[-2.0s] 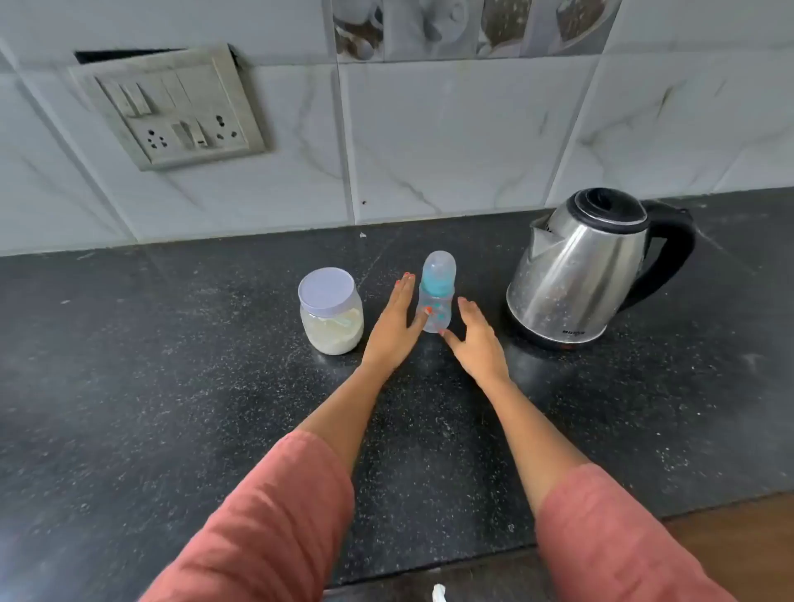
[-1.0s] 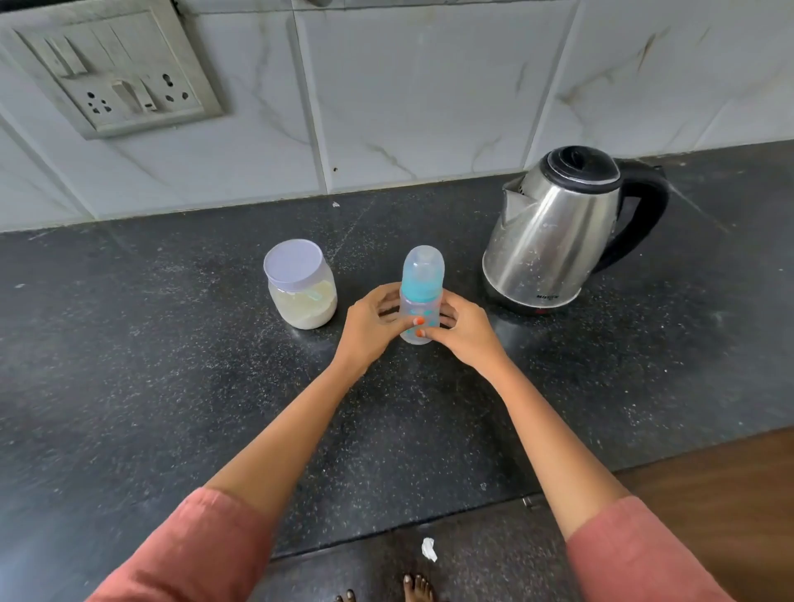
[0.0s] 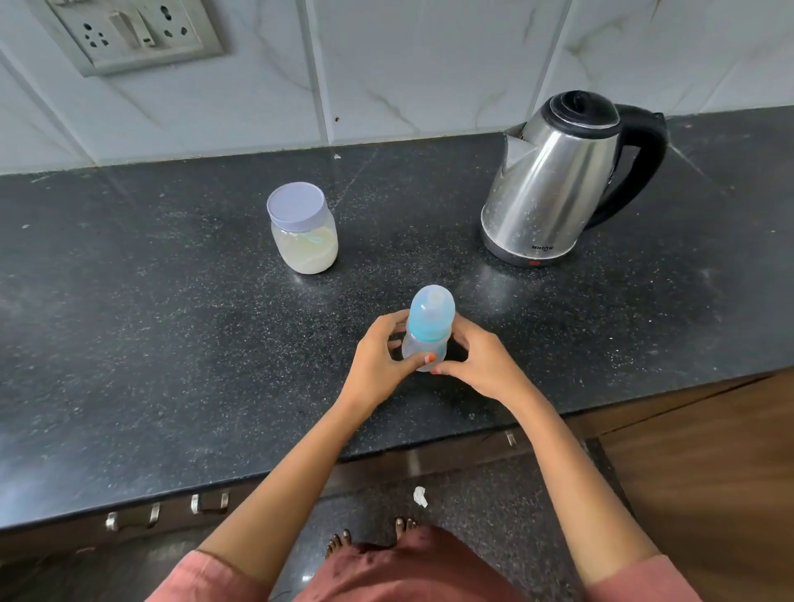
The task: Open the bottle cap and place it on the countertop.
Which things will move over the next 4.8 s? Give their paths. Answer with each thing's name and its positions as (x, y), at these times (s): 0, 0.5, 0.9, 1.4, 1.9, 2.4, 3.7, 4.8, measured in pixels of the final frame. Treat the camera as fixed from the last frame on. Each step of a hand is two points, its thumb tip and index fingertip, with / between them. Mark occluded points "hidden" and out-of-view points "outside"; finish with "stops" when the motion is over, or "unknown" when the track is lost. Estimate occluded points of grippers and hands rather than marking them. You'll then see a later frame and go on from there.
clear baby bottle: (424, 351) (415, 348) (419, 347) (423, 348) (423, 348) (423, 349) (424, 348) (426, 335)
blue bottle cap with clear cover: (431, 313) (426, 311) (423, 312) (429, 320) (424, 316) (426, 317) (426, 320) (514, 322)
left hand: (432, 354)/(413, 310) (435, 355)/(427, 319) (437, 354)/(431, 333) (440, 357)/(428, 329) (439, 355)/(430, 319) (439, 355)/(427, 319) (438, 355)/(424, 321) (439, 358)/(425, 311)
right hand: (429, 367)/(431, 309) (401, 342)/(432, 262) (414, 330)/(420, 291) (444, 345)/(407, 329) (424, 318)/(406, 297) (404, 300)/(416, 283) (436, 332)/(402, 323) (513, 333)/(505, 296)

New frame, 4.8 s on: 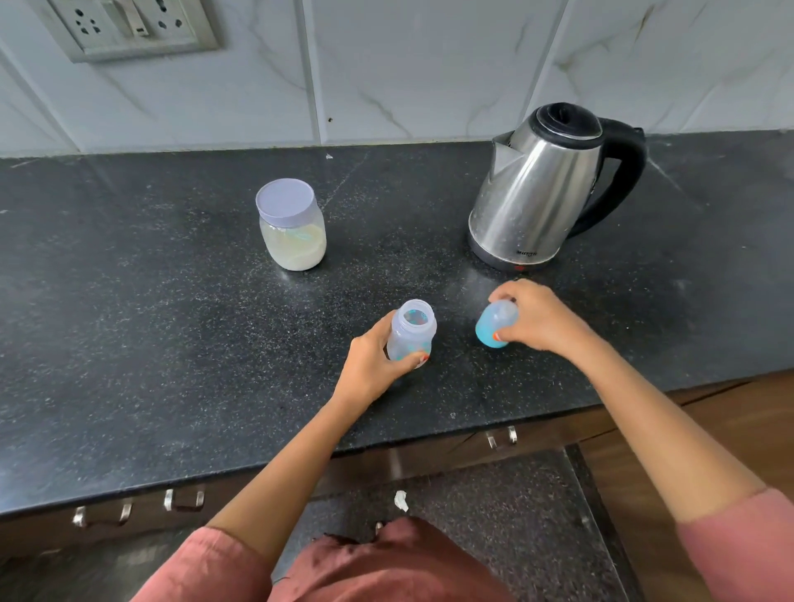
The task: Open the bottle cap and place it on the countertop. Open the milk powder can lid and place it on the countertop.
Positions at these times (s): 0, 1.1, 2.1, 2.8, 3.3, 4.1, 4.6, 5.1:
clear baby bottle: (411, 333) (376, 326) stops
blue bottle cap with clear cover: (496, 323) (465, 328) stops
clear milk powder jar: (294, 238) (294, 238) (282, 276) (275, 358) (262, 356) (258, 356) stops
lavender jar lid: (285, 200) (285, 200) (279, 234) (274, 319) (261, 316) (254, 322) (258, 326) (254, 320)
left hand: (423, 357)/(410, 311) (290, 265)/(251, 228) (285, 297)/(260, 232) (281, 381)/(253, 309) (288, 375)/(264, 301) (296, 362)/(269, 299) (292, 366)/(270, 306) (294, 367)/(269, 299)
right hand: (496, 335)/(489, 299) (332, 246)/(335, 208) (292, 285)/(299, 220) (283, 374)/(292, 298) (251, 351)/(269, 269) (248, 348)/(246, 291) (275, 361)/(231, 315) (225, 352)/(249, 290)

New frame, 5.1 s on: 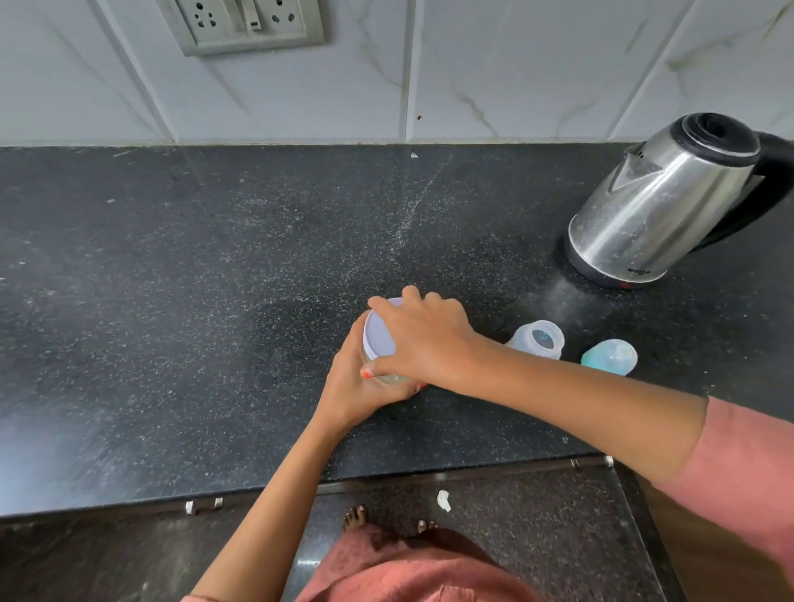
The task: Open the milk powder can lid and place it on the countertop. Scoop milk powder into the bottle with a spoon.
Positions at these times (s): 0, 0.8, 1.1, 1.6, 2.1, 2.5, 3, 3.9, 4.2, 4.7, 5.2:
clear milk powder jar: (387, 371) (393, 371) (389, 373) (400, 346) (400, 345) (400, 345) (399, 344) (392, 357) (394, 354) (400, 347) (394, 352)
lavender jar lid: (385, 333) (392, 338) (388, 337) (406, 255) (384, 277) stops
right hand: (359, 365)/(374, 300) (387, 380)/(350, 299) (389, 365)/(357, 303) (399, 284)/(375, 226) (380, 302)/(368, 255) (379, 296)/(372, 241) (411, 326)/(400, 318) (392, 336)/(393, 333) (401, 329)/(393, 309) (416, 315)/(414, 314) (415, 321)/(398, 316)

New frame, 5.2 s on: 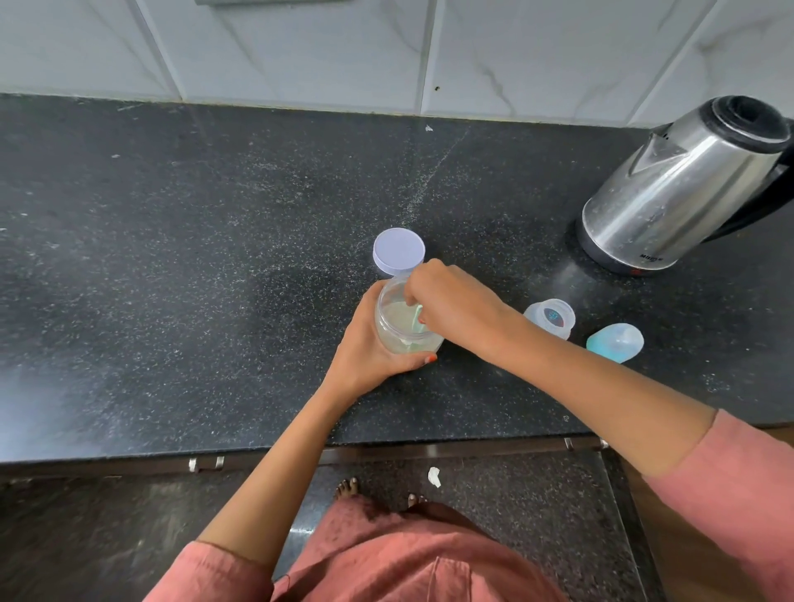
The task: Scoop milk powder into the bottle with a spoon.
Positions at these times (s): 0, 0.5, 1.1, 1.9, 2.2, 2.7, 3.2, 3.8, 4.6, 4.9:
light blue measuring scoop: (416, 315) (399, 307) (401, 324) (402, 340) (393, 335) (401, 340) (405, 342) (399, 341) (426, 307) (429, 307)
right hand: (428, 292)/(410, 287) (410, 288)/(402, 283) (405, 307)/(402, 311) (403, 322)/(398, 325) (397, 315)/(396, 322) (398, 322)/(398, 325) (404, 322)/(401, 324) (403, 320)/(401, 322) (460, 300)/(458, 295) (465, 299)/(462, 293)

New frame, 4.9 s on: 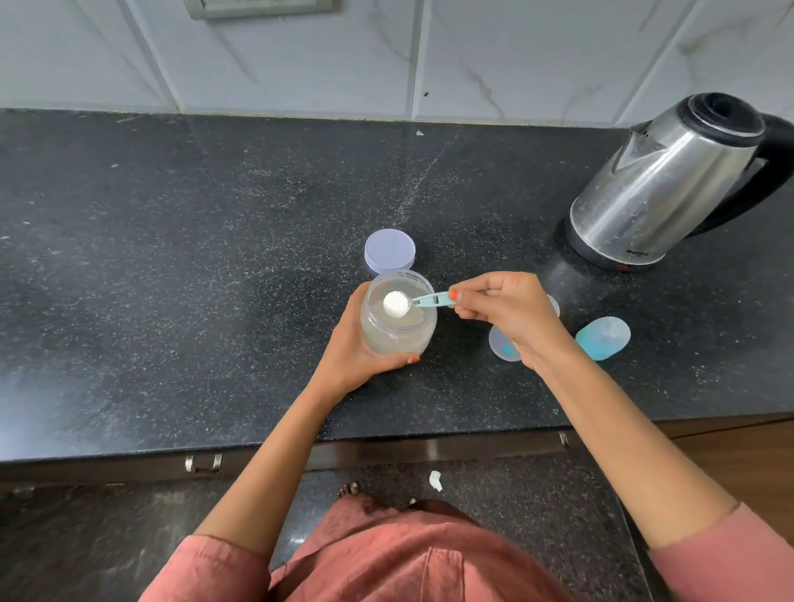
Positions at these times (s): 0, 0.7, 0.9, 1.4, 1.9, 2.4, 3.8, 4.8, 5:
clear baby bottle: (507, 343) (507, 343) (507, 343) (507, 343) (521, 326) (504, 340) (359, 309) stops
light blue measuring scoop: (416, 302) (419, 298) (420, 294) (426, 282) (433, 278) (436, 274) (425, 250) (400, 268) (400, 268)
left hand: (419, 356)/(391, 282) (419, 366)/(370, 283) (395, 357)/(359, 315) (489, 385)/(481, 354) (549, 352)/(516, 299) (529, 363)/(509, 315) (391, 325)/(358, 273) (394, 317)/(363, 275) (396, 317)/(365, 278)
right hand: (450, 293)/(448, 288) (452, 291)/(450, 289) (455, 288)/(454, 285) (460, 269)/(457, 267) (466, 264)/(461, 261) (470, 260)/(465, 256) (468, 242)/(464, 241) (441, 280)/(441, 278) (441, 281)/(442, 281)

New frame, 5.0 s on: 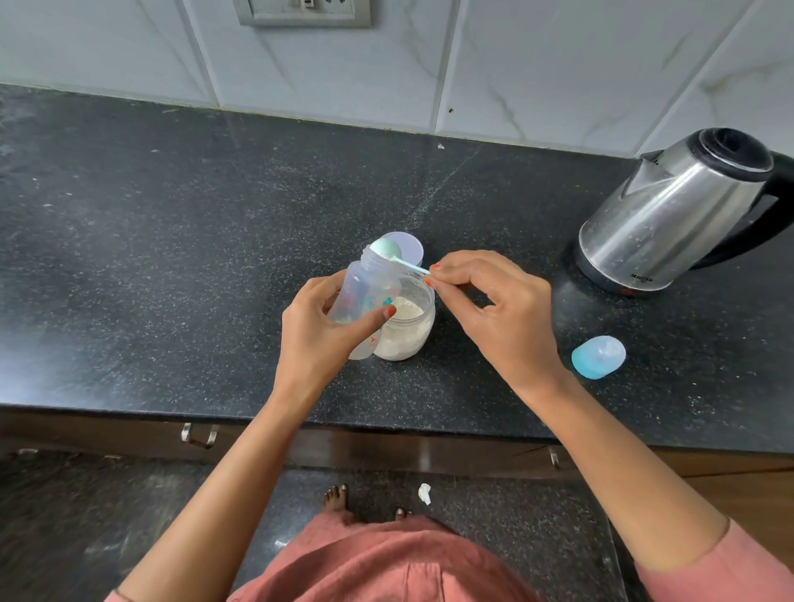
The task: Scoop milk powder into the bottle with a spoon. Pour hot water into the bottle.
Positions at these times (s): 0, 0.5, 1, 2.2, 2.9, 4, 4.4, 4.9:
clear baby bottle: (363, 298) (364, 296) (365, 293) (348, 292) (338, 264) (543, 216) (586, 223) (589, 220)
light blue measuring scoop: (399, 258) (399, 255) (412, 245) (413, 281) (403, 304) (420, 314) stops
left hand: (393, 307)/(368, 268) (393, 305)/(369, 264) (394, 306)/(369, 259) (374, 306)/(347, 266) (363, 282)/(341, 241) (555, 234)/(522, 199) (588, 243)/(567, 203) (589, 241)/(566, 204)
right hand: (436, 274)/(438, 275) (439, 274)/(441, 274) (454, 253)/(456, 248) (444, 278)/(439, 277) (398, 286)/(397, 279) (687, 214)/(696, 200) outside outside/(788, 172)

